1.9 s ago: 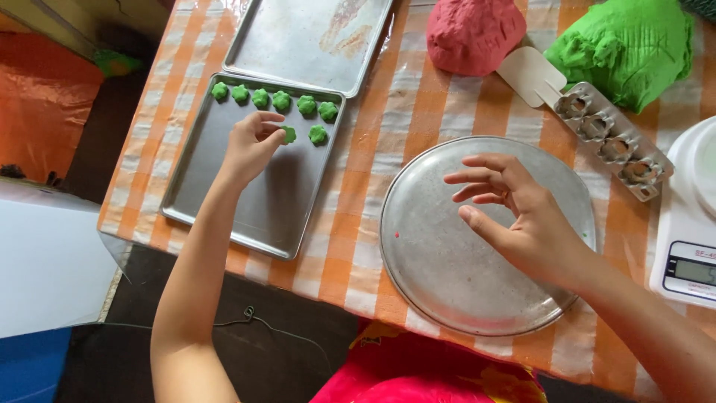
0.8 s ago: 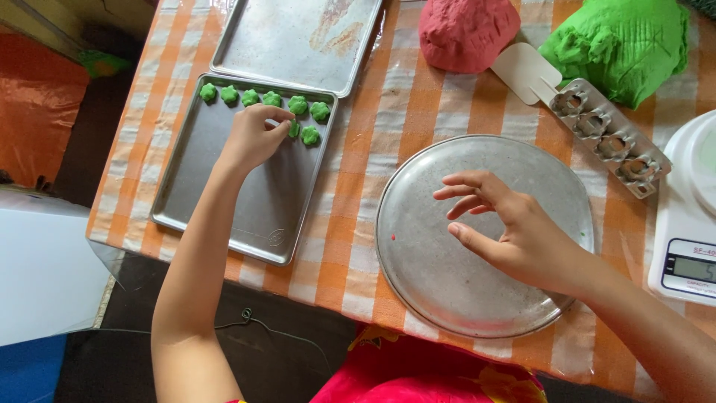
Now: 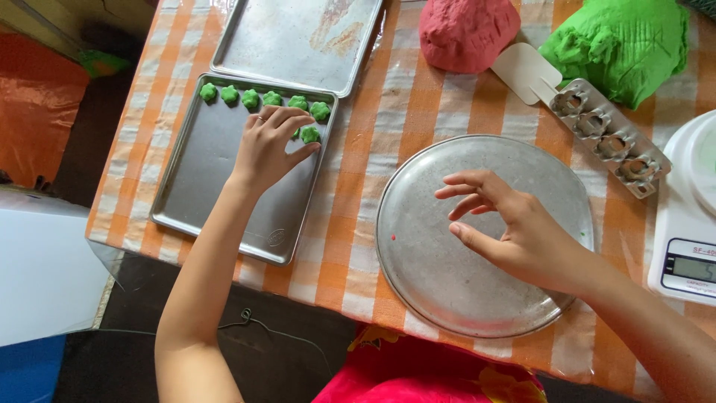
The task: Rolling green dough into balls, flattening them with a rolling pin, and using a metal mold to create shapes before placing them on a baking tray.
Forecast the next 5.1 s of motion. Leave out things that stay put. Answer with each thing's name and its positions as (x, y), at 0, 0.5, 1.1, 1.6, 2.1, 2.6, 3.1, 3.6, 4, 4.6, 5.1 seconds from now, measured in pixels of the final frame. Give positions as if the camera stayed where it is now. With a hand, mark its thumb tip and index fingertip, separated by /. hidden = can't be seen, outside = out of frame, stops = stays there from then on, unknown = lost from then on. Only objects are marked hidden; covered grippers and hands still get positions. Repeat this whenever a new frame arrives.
small ball of green dough: hidden hidden outside outside outside outside (490, 219) (477, 234) (501, 199) (508, 222) (469, 250)
left hand: (318, 144)/(311, 123) (311, 138)/(313, 129) (334, 133)/(324, 104) (455, 183)/(457, 157) (431, 177)/(430, 156) (429, 178)/(432, 159) (434, 177)/(444, 153) (422, 178)/(447, 153) (423, 180)/(447, 154) (418, 178)/(442, 156) (422, 173)/(439, 153)
right hand: (454, 230)/(443, 182) (455, 231)/(444, 181) (518, 165)/(524, 127) outside (679, 153)/outside outside (509, 257)/(496, 216) (416, 261)/(421, 228) (472, 214)/(473, 166) (500, 236)/(494, 203) (447, 287)/(429, 265)

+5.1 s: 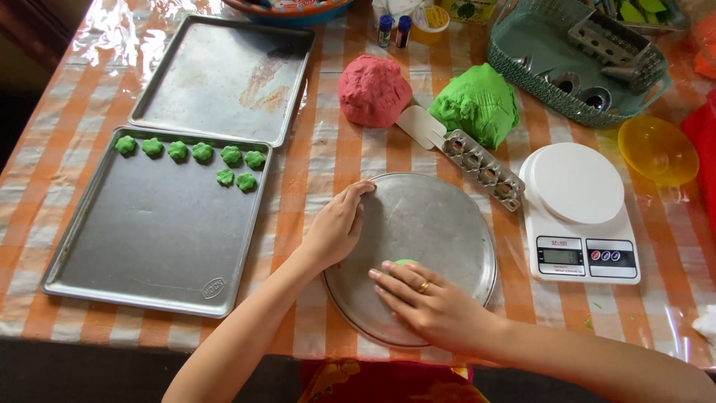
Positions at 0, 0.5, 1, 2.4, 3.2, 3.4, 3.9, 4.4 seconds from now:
small ball of green dough: (406, 271) (397, 228) (417, 278) (393, 252) (405, 231) (415, 234) (441, 239) (410, 272)
left hand: (359, 206)/(371, 188) (352, 223)/(373, 188) (358, 207)/(373, 192) stops
right hand: (396, 302)/(377, 285) (369, 238)/(381, 201) (420, 314)/(407, 308) (367, 256)/(371, 221) (377, 234)/(383, 203) (371, 278)/(371, 253) (445, 219)/(423, 205) (394, 296)/(387, 282)

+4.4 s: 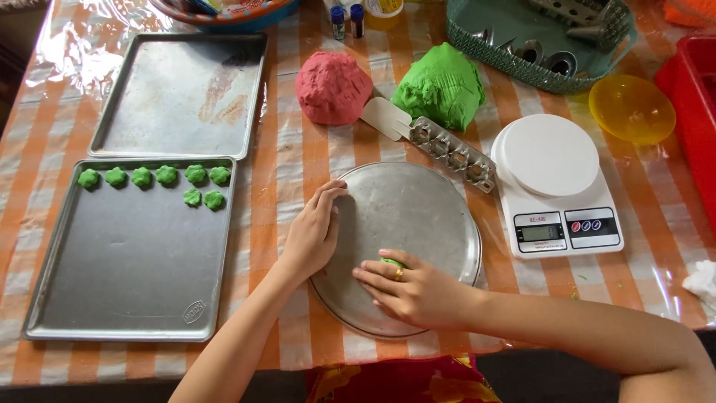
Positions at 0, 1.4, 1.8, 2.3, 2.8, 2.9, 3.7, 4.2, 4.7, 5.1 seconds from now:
small ball of green dough: (392, 269) (397, 229) (397, 228) (396, 227) (410, 253) (414, 259) hidden hidden hidden hidden
right hand: (373, 297)/(366, 284) (380, 226)/(370, 208) (377, 296)/(367, 280) (381, 215)/(366, 202) (404, 295)/(383, 273) (420, 277)/(401, 249) (402, 300)/(392, 293) (340, 231)/(344, 191) (410, 273)/(395, 257) (346, 241)/(345, 215)

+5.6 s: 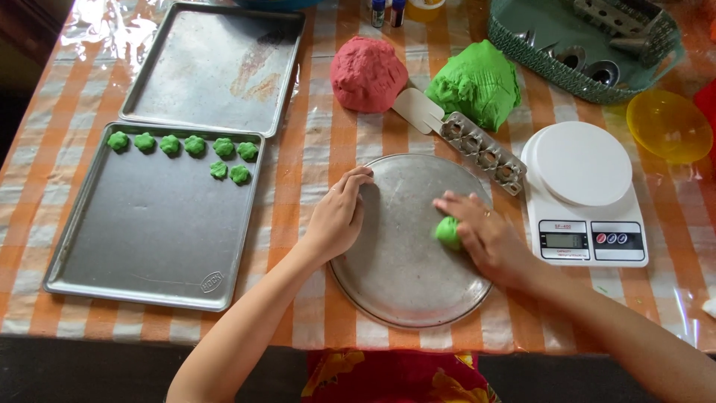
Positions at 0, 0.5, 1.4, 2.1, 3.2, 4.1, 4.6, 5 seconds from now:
small ball of green dough: (450, 233) hidden hidden (405, 237) (421, 254) (435, 204) (434, 220) (433, 233)
left hand: (355, 200)/(371, 184) (358, 201)/(368, 189) (350, 204)/(369, 185) (350, 205)/(368, 186) (349, 204)/(368, 186) (393, 251)/(388, 248) (360, 211)/(377, 188) (364, 212)/(381, 191)
right hand: (451, 227)/(432, 207) (371, 245)/(368, 226) (379, 272)/(361, 252) (385, 244)/(376, 229) (411, 291)/(401, 285) (432, 221)/(431, 187) (372, 243)/(368, 229) (430, 254)/(425, 223)

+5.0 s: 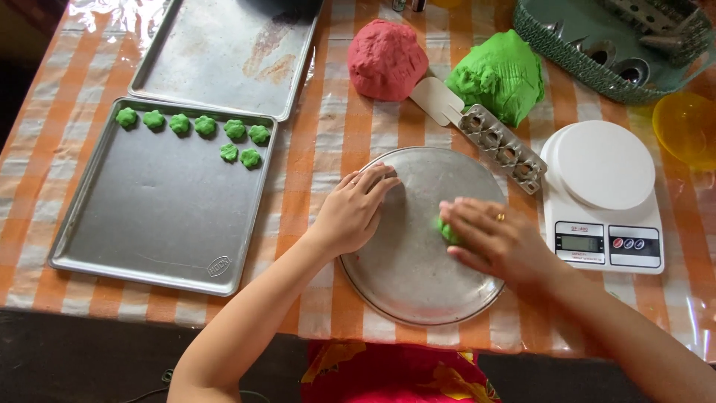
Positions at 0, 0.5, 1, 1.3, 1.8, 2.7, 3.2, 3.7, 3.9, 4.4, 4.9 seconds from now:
small ball of green dough: (451, 227) (457, 226) (463, 225) (417, 227) (470, 249) (477, 240) (476, 233) (475, 226) (476, 229) (480, 236) (480, 236)
right hand: (446, 249)/(443, 217) (388, 234)/(386, 216) (459, 220)/(444, 193) (379, 230)/(393, 196) (448, 257)/(444, 236) (462, 237)/(446, 219) (383, 248)/(393, 215) (461, 215)/(444, 195) (394, 232)/(400, 199) (471, 245)/(461, 218) (378, 196)/(393, 170)

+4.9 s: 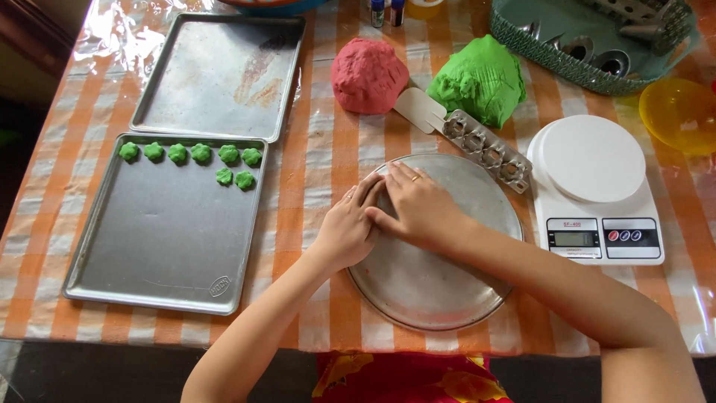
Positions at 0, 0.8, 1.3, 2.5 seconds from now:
left hand: (381, 220)/(388, 182) (380, 214)/(389, 185) (376, 214)/(387, 187) (361, 222)/(375, 191)
right hand: (371, 207)/(385, 180) (479, 291)/(471, 276) (440, 288)/(449, 223) (434, 285)/(437, 229)

